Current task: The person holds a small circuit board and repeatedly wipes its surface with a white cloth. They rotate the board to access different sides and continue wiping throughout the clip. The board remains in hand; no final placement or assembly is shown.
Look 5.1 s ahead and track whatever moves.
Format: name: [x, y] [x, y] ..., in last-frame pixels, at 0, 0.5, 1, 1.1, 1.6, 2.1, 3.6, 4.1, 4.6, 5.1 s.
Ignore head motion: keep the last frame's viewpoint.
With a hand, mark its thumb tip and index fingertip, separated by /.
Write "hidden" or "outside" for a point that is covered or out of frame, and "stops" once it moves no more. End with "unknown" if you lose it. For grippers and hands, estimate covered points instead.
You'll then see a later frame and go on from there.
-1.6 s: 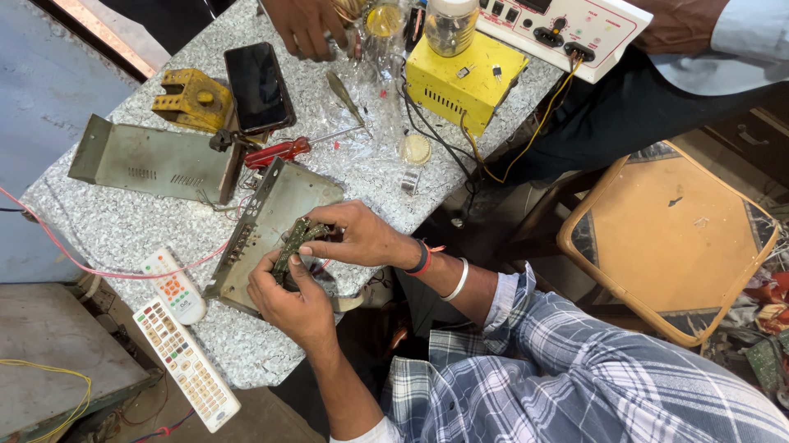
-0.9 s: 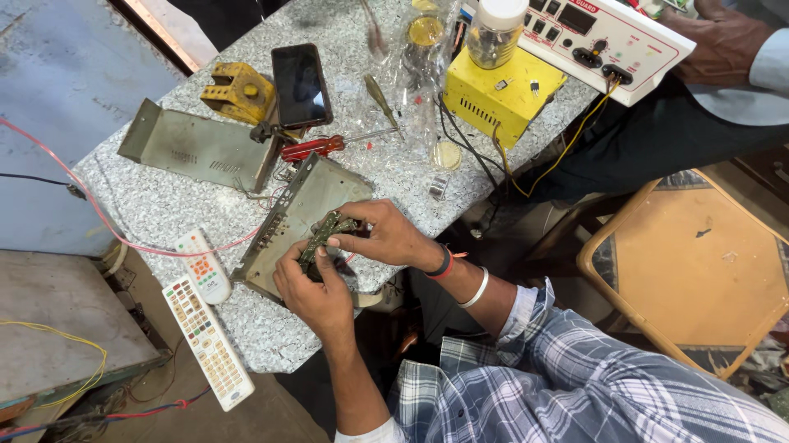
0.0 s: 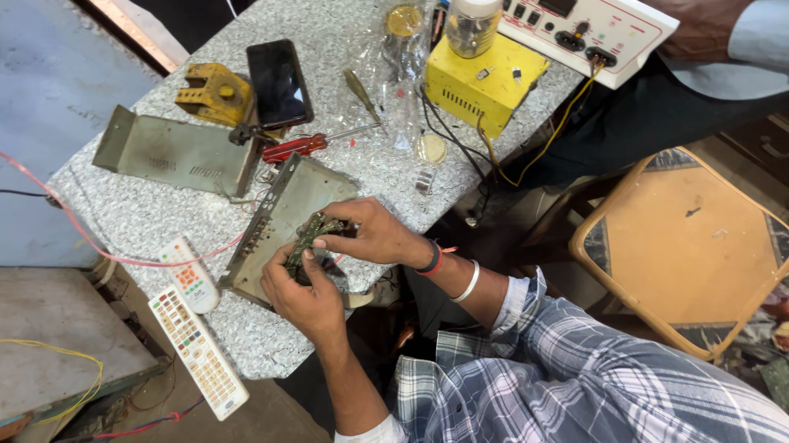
small green circuit board: [308, 240] [309, 239] [308, 240] [308, 239] [309, 240] [310, 239] [209, 263] outside hidden hidden
left hand: [310, 248]/[294, 249] [311, 247]/[293, 249] [311, 246]/[295, 249] [311, 246]/[295, 249] [311, 246]/[295, 249] [312, 247]/[294, 248] [229, 273]/[186, 257] outside unknown
right hand: [319, 246]/[319, 227] [319, 246]/[319, 227] [319, 246]/[318, 228] [319, 246]/[319, 228] [320, 246]/[318, 225] [320, 245]/[317, 226] [233, 275]/[183, 227] outside unknown

